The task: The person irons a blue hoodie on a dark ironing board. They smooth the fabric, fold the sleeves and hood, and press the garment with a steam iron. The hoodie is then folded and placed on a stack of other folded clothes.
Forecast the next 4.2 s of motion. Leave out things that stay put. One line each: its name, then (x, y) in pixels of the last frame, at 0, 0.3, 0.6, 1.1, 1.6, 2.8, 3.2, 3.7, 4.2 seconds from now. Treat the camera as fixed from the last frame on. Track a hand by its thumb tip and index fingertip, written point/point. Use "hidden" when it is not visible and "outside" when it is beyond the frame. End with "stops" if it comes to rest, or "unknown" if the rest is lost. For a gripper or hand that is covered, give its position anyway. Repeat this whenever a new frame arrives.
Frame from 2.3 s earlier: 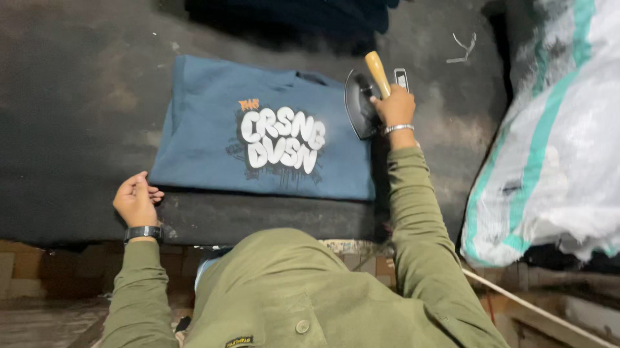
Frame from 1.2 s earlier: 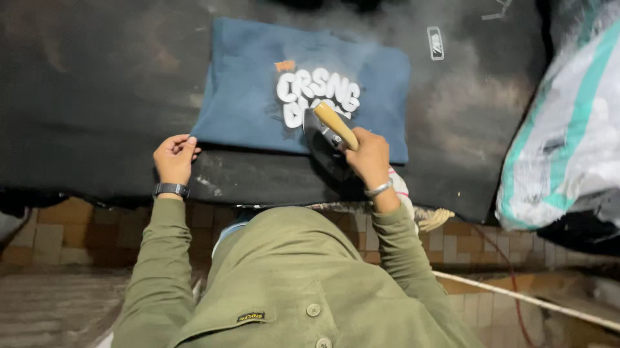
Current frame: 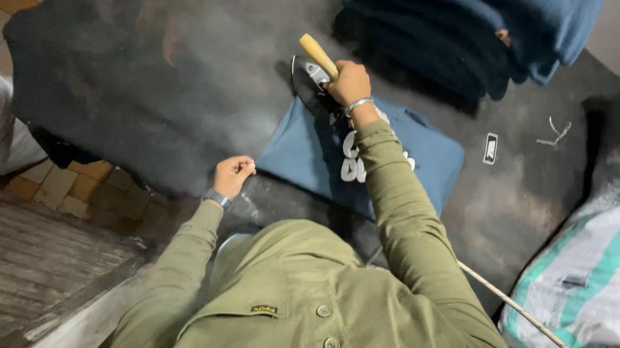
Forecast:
blue printed hoodie: (360, 159) (360, 159) (360, 159) (360, 159) (375, 179) outside outside stops
steam iron with wooden handle: (318, 85) (290, 153) (304, 174) (465, 241) (531, 263) stops
left hand: (252, 166)/(253, 165) (244, 152)/(245, 151) (255, 134)/(258, 128) (291, 153)/(288, 124) (289, 155)/(279, 138) outside (304, 65)/(297, 57) (374, 191)/(377, 181) (362, 201)/(370, 187)
right hand: (325, 86)/(332, 74) (301, 159)/(307, 149) (313, 181)/(311, 177) (460, 246)/(474, 254) (477, 235)/(498, 235) outside (523, 190)/(525, 193) (448, 232)/(458, 234) outside

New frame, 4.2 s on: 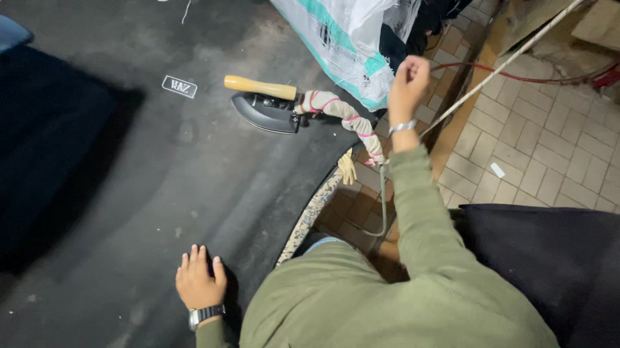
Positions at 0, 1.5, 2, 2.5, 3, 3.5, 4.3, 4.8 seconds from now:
blue printed hoodie: hidden (457, 41) (161, 169) (193, 231) (199, 237) outside (208, 269) (210, 279)
left hand: (216, 257)/(202, 246) (212, 267)/(199, 259) (142, 296)/(151, 272) (178, 290)/(180, 279) (210, 306)/(214, 290) outside (157, 322)/(141, 312) outside
right hand: (397, 64)/(402, 61) (475, 54)/(495, 54) (257, 209)/(238, 192) (298, 220)/(282, 199) (248, 228)/(233, 214) (228, 255)/(205, 245) (319, 180)/(322, 168) (291, 256)/(268, 241)

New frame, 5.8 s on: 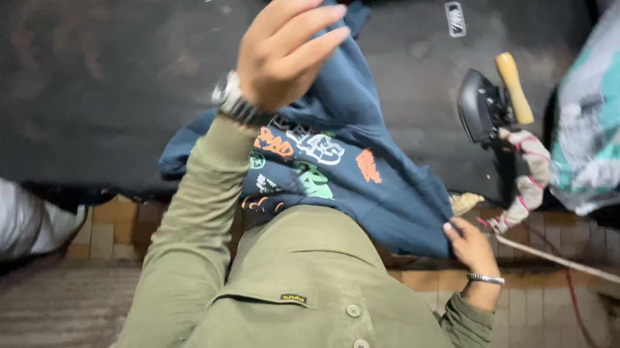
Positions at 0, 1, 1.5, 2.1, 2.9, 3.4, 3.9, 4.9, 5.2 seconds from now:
blue printed hoodie: (334, 159) outside (349, 3) (325, 113) (316, 132) (317, 126) (317, 125) (321, 117) (307, 119)
left hand: (309, 56)/(317, 43) outside outside (243, 40)/(218, 20) (253, 206)/(250, 208) (227, 205)/(222, 201) (291, 153)/(290, 148) (349, 139)/(350, 114) (330, 108)/(317, 90)
right hand: (445, 220)/(448, 213) outside outside (504, 63)/(518, 60) (387, 210)/(393, 212) (373, 213)/(385, 212) (352, 8)/outside (540, 120)/(568, 102) (436, 36)/(433, 36)

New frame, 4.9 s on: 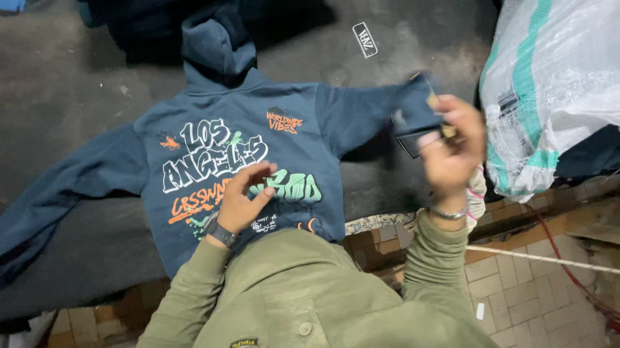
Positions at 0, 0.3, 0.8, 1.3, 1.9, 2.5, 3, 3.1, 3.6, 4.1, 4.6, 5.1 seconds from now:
steam iron with wooden handle: (422, 130) (422, 130) (422, 130) (422, 130) (411, 119) (306, 112) (305, 111) (295, 128) (165, 149) (185, 134) (358, 115) (402, 118)
blue printed hoodie: (247, 164) (244, 161) (241, 165) (251, 158) (260, 163) (258, 164) (258, 164) (258, 164) (258, 164) (248, 166) (234, 178) (242, 159)
left hand: (270, 187)/(265, 163) (255, 152)/(240, 135) (134, 150)/(147, 139) (175, 155)/(168, 150) (181, 152)/(174, 151) (205, 153)/(202, 153) (165, 143)/(156, 135) (168, 146)/(156, 134) (127, 149)/(131, 143) (36, 214)/(53, 216) (35, 176)/(34, 180) (198, 184)/(189, 149)
right hand: (434, 137)/(450, 120) (331, 69)/(330, 67) (311, 79)/(319, 84) (282, 126)/(290, 95) (421, 116)/(441, 105) (309, 104)/(322, 100) (316, 115)/(330, 105) (309, 122)/(321, 111) (198, 143)/(192, 130) (213, 133)/(213, 122) (378, 109)/(378, 102) (314, 120)/(317, 117)

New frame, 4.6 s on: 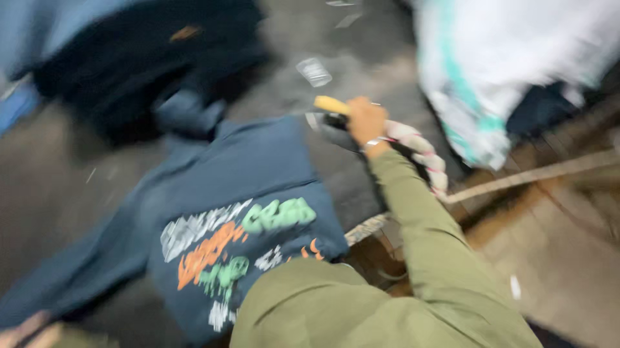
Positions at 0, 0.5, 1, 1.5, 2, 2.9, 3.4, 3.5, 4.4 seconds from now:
steam iron with wooden handle: (336, 123) (375, 115) stops
blue printed hoodie: (237, 213) (243, 192) (261, 194) (266, 198) (268, 199) (267, 202) (269, 205) (267, 205) (273, 209)
left hand: (54, 252)/(52, 258) (207, 222)/(192, 191) (168, 181)/(167, 168) (146, 182)/(147, 177) (154, 186)/(154, 181) (154, 194)/(154, 182) (153, 198)/(160, 183) (149, 198)/(154, 181) (151, 184)/(146, 179)
right hand: (352, 114)/(351, 108) (299, 138)/(300, 135) (319, 139)/(324, 133) (316, 148)/(326, 147) (326, 155)/(331, 153) (320, 156)/(320, 142) (315, 168)/(316, 162) (313, 176)/(313, 161) (314, 171)/(312, 154)

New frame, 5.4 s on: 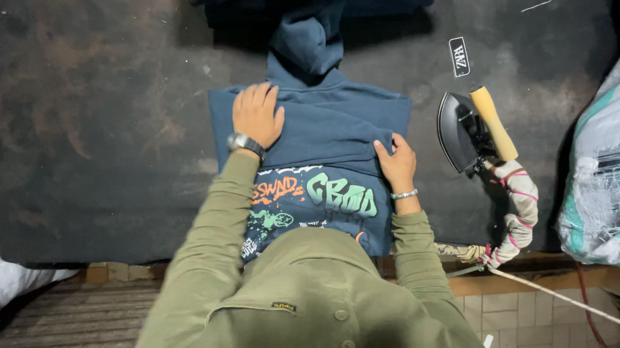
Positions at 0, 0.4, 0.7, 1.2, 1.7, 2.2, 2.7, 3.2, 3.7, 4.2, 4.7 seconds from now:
steam iron with wooden handle: (471, 130) (471, 130) (461, 142) (434, 124) (280, 131) (238, 127) (246, 169) (430, 136) (518, 141) stops
blue printed hoodie: (310, 162) (307, 159) (310, 163) (310, 163) (310, 163) (310, 163) (310, 163) (310, 163) (310, 163) (326, 172) (327, 172)
left hand: (279, 111)/(273, 90) (305, 138)/(297, 106) (298, 163)/(296, 137) (237, 196)/(217, 176) (233, 199)/(212, 183) (233, 202)/(213, 192) (216, 194)/(187, 179) (196, 178)/(181, 169) (322, 167)/(313, 140) (247, 211)/(242, 197) (329, 198)/(336, 195)
right hand: (375, 144)/(386, 138) (384, 140)/(391, 132) (466, 137)/(485, 127) (443, 131)/(457, 115) (295, 127)/(305, 114) (256, 120)/(259, 108) (269, 167)/(270, 155) (448, 142)/(453, 127) (343, 119)/(345, 95) (363, 224)/(368, 219) (362, 205)/(351, 196)

